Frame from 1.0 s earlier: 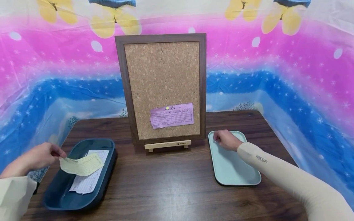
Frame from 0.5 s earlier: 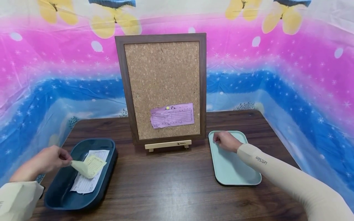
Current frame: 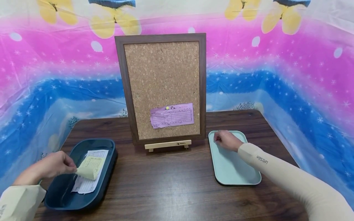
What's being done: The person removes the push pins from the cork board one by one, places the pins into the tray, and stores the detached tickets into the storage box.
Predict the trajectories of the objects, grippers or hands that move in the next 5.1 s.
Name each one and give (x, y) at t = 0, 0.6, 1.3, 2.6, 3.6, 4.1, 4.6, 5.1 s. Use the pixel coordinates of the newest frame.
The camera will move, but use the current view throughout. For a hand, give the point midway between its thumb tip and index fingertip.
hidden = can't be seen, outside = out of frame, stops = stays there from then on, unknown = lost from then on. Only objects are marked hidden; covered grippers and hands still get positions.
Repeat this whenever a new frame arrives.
left hand: (78, 167) (83, 170) (96, 146) (119, 132) (130, 127) (137, 122) (145, 117) (150, 116)
right hand: (210, 140) (210, 136) (208, 125) (194, 122) (186, 118) (178, 115) (170, 111) (164, 110)

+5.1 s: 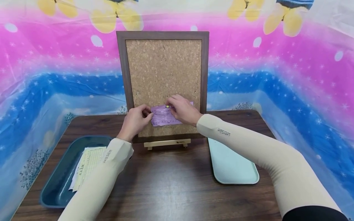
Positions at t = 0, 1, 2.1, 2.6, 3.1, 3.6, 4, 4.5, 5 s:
purple ticket: (171, 115) (172, 115) (170, 116) (164, 114) (161, 115) (154, 118) (149, 120) (141, 124) (129, 127)
left hand: (151, 114) (151, 112) (150, 112) (143, 109) (139, 109) (133, 111) (128, 113) (119, 116) (108, 119)
right hand: (165, 108) (164, 109) (167, 110) (175, 110) (183, 111) (190, 112) (196, 114) (201, 118) (206, 122)

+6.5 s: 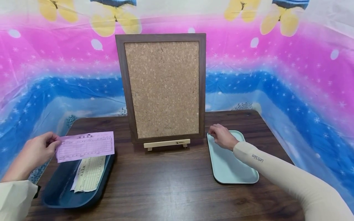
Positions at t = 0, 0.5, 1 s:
purple ticket: (86, 147) (77, 154) (82, 170)
left hand: (64, 140) (55, 147) (62, 154)

